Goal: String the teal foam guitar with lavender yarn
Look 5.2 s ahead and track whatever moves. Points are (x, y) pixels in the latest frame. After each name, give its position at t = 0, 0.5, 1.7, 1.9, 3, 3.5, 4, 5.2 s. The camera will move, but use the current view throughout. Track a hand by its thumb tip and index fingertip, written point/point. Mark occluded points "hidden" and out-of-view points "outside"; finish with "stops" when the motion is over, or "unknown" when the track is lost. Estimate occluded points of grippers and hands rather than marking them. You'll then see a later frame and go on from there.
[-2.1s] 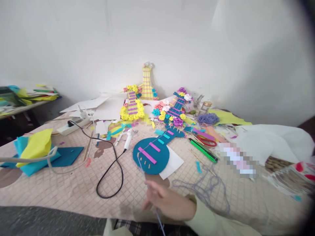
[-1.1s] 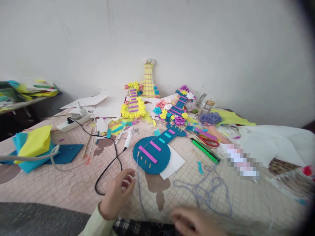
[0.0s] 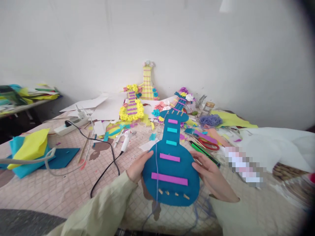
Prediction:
teal foam guitar with pink strips: (170, 161) (176, 147) (170, 146) (168, 148) (166, 152) stops
long lavender yarn strand: (182, 220) (182, 220) (167, 180) (169, 181) (170, 187) (171, 187) (173, 188) (170, 194)
left hand: (152, 151)/(155, 150) (163, 142)/(164, 142) (158, 145)/(158, 144) (157, 146)/(157, 144) (146, 135)/(145, 135) (139, 144)/(138, 146) (117, 156)/(117, 149) (160, 178)/(163, 165)
right hand: (193, 160)/(190, 152) (185, 169)/(185, 166) (168, 180)/(168, 184) (170, 183)/(170, 188) (171, 188)/(171, 192) (173, 188)/(173, 194) (174, 189)/(174, 194) (173, 194)/(170, 197)

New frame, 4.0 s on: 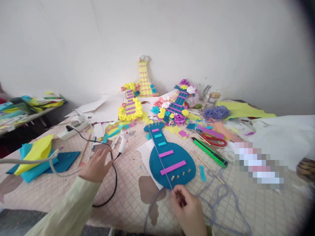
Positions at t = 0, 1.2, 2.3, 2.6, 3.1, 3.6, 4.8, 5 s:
long lavender yarn strand: (173, 191) (169, 196) (175, 186) (176, 186) (182, 181) (188, 176) (185, 154) (177, 149)
left hand: (113, 158)/(113, 151) (157, 179)/(161, 165) (159, 181)/(166, 172) (159, 179)/(168, 175) stops
right hand: (172, 192)/(173, 197) (172, 197)/(169, 200) (178, 189)/(176, 191) (177, 188)/(176, 192) (184, 182)/(184, 186) (187, 177)/(187, 180) (184, 153)/(186, 154) (176, 148)/(179, 149)

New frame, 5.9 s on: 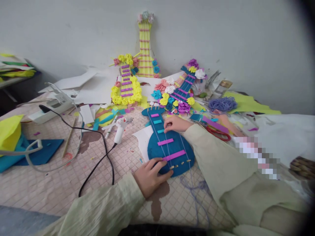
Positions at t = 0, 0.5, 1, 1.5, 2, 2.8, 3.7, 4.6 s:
long lavender yarn strand: (165, 132) (170, 125) (159, 114) (153, 106) (152, 107) (154, 109) (156, 110) (156, 111)
left hand: (164, 176)/(173, 172) (165, 175)/(173, 172) (166, 175)/(173, 171) (168, 173)/(174, 170) (169, 175)/(173, 170) (169, 174)/(174, 171) (156, 116)/(156, 113) (155, 115)/(154, 114)
right hand: (163, 132)/(166, 131) (169, 127)/(172, 125) (157, 113)/(159, 112) (150, 104)/(153, 104) (150, 109)/(151, 108) (154, 110)/(155, 111) (154, 110)/(155, 113) (156, 112)/(156, 113)

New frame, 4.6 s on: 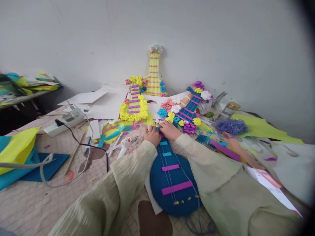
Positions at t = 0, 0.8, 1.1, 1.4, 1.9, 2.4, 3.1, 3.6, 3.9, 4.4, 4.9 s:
long lavender yarn strand: (161, 130) (169, 151) (180, 173) (185, 194) (183, 207) (180, 206) (179, 205) (183, 204) (184, 205) (190, 202) (182, 189)
left hand: (160, 135)/(159, 132) (163, 134)/(160, 133) (164, 136)/(161, 132) (165, 136)/(161, 132) (162, 135)/(160, 132) (166, 134)/(164, 128) (181, 212)/(185, 205) (179, 206)/(182, 204) stops
right hand: (161, 131)/(161, 132) (170, 153)/(171, 154) (183, 176)/(186, 182) (188, 200)/(186, 202) (185, 211)/(185, 221) (183, 211)/(183, 215) (183, 210)/(181, 215) (184, 205)/(188, 223) (184, 203)/(191, 224) (192, 203)/(192, 206) (183, 191)/(183, 193)

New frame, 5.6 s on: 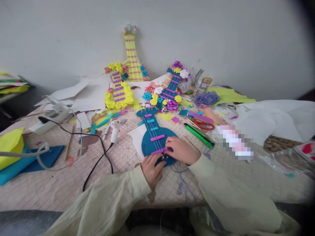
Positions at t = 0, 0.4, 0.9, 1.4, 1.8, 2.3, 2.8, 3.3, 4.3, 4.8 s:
teal foam guitar with pink strips: (157, 139) (155, 148) (152, 153) stops
long lavender yarn strand: (165, 152) (159, 166) (143, 174) (143, 173) (144, 174) (153, 172) (169, 143) (171, 118) (169, 119) (169, 115)
left hand: (161, 168)/(167, 164) (151, 172)/(152, 169) (135, 196)/(141, 183) (149, 197)/(143, 174) (151, 196)/(143, 174) (150, 196)/(143, 173) (149, 195)/(143, 172) (148, 194)/(142, 171) (152, 190)/(151, 168) (151, 187)/(150, 170)
right hand: (166, 152)/(167, 152) (159, 166)/(162, 167) (144, 173)/(150, 177) (144, 172)/(149, 177) (145, 173)/(149, 177) (152, 168)/(155, 175) (168, 143)/(170, 143) (169, 118)/(172, 118) (167, 119)/(171, 118) (170, 115)/(172, 115)

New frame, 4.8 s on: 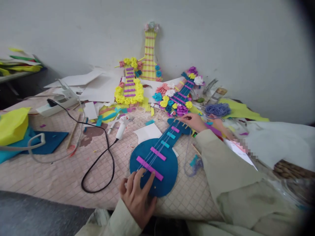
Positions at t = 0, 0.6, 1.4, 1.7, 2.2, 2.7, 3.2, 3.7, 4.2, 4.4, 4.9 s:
teal foam guitar with pink strips: (158, 155) (158, 155) (158, 155) (158, 155) (158, 155) (158, 154) (159, 156) (160, 152) (162, 151) stops
long lavender yarn strand: (179, 119) (185, 122) (184, 121) (182, 124) (181, 127) (174, 134) (171, 145) (171, 156) (170, 158) (169, 158) (170, 166)
left hand: (153, 193)/(155, 174) (150, 192)/(154, 174) (151, 191)/(154, 173) (152, 191)/(155, 174) (154, 192)/(155, 173) (161, 193)/(158, 175) (156, 196)/(160, 177) (176, 187)/(171, 173) (164, 158)/(168, 156) (165, 154)/(171, 152) (163, 157)/(172, 155)
right hand: (180, 119)/(181, 120) (183, 122)/(184, 124) (185, 121)/(183, 125) (182, 125)/(182, 125) (183, 128)/(182, 130) (175, 137)/(176, 139) (173, 150)/(172, 151) (174, 160)/(173, 162) (174, 164)/(171, 164) (173, 164)/(170, 163) (172, 169)/(172, 171)

